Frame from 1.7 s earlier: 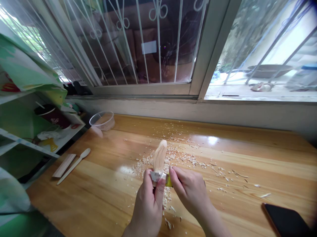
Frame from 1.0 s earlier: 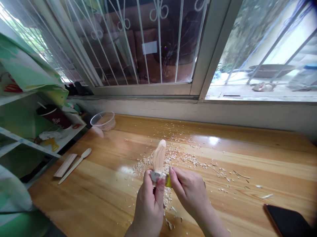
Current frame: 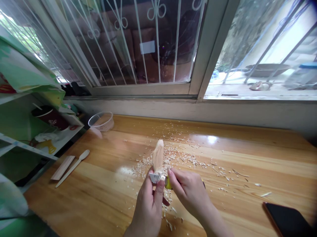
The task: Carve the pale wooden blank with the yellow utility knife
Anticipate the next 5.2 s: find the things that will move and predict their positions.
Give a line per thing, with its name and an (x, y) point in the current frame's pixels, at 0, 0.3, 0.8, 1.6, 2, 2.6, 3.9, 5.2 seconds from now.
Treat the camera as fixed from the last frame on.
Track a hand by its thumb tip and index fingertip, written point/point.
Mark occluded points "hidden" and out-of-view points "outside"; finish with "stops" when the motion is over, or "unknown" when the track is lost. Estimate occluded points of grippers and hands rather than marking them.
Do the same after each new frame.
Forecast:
right hand: (169, 172)/(176, 188) (170, 172)/(176, 189) (170, 172)/(177, 189) (169, 172)/(175, 188) (168, 172)/(175, 189) (169, 174)/(176, 189) (168, 170)/(174, 188) (168, 170)/(171, 184)

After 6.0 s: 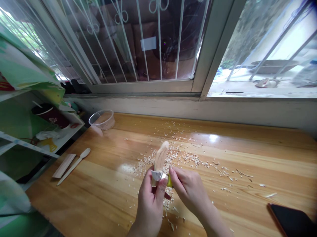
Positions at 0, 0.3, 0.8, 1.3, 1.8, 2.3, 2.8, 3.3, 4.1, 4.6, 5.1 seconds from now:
pale wooden blank: (159, 163) (159, 162) (165, 165) (164, 175) (162, 167) (153, 162) (155, 161) (158, 164) stops
yellow and black utility knife: (171, 180) (170, 180) (178, 176) (182, 175) (179, 173) (179, 164) (176, 163) (174, 168) (171, 171) stops
left hand: (163, 175)/(159, 173) (163, 175)/(160, 173) (155, 166)/(160, 170) (163, 162)/(162, 166) (165, 163)/(165, 160) (156, 159)/(158, 161) (160, 163)/(161, 161) (161, 165)/(163, 164) (160, 165)/(160, 165) (160, 166)/(161, 163) (160, 164)/(160, 167)
right hand: (169, 170)/(176, 186) (170, 170)/(174, 186) (178, 161)/(177, 180) (167, 176)/(170, 171) (165, 164)/(169, 167) (170, 162)/(175, 163) (169, 163)/(172, 159) (164, 168)/(168, 165) (161, 171)/(166, 166) stops

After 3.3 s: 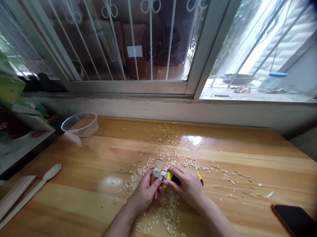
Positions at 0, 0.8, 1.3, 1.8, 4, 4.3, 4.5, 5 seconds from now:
right hand: (165, 180)/(167, 175) (162, 185)/(165, 177) (163, 187)/(166, 178) (162, 185)/(167, 177) stops

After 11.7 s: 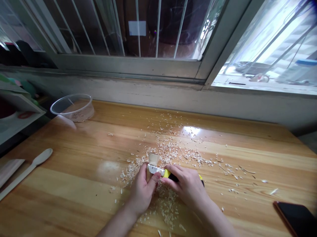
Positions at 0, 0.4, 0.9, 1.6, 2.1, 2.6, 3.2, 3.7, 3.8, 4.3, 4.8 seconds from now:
pale wooden blank: (151, 170) (150, 170) (150, 169) (150, 169) (148, 172) (155, 181) (157, 182) (159, 182) (158, 184) (161, 157) (161, 159)
yellow and black utility knife: (173, 176) (173, 175) (173, 174) (177, 174) (187, 163) (187, 166) (183, 177) (186, 180) (184, 179) (187, 179) (187, 178)
left hand: (159, 170)/(157, 170) (160, 169)/(156, 172) (161, 167)/(156, 173) (163, 176)/(157, 167) (150, 159)/(156, 167) (164, 170)/(158, 184) (168, 187)/(157, 189) (169, 190)/(158, 187) (170, 198)/(157, 190) (141, 160)/(143, 157) (165, 175)/(166, 169)
right hand: (162, 180)/(165, 173) (163, 178)/(166, 170) (163, 178)/(168, 169) (169, 176)/(171, 169) (180, 161)/(180, 158) (178, 163)/(178, 165) (166, 176)/(168, 174) (168, 176)/(168, 171) (167, 179)/(169, 178) (173, 168)/(180, 169) (169, 172)/(175, 174)

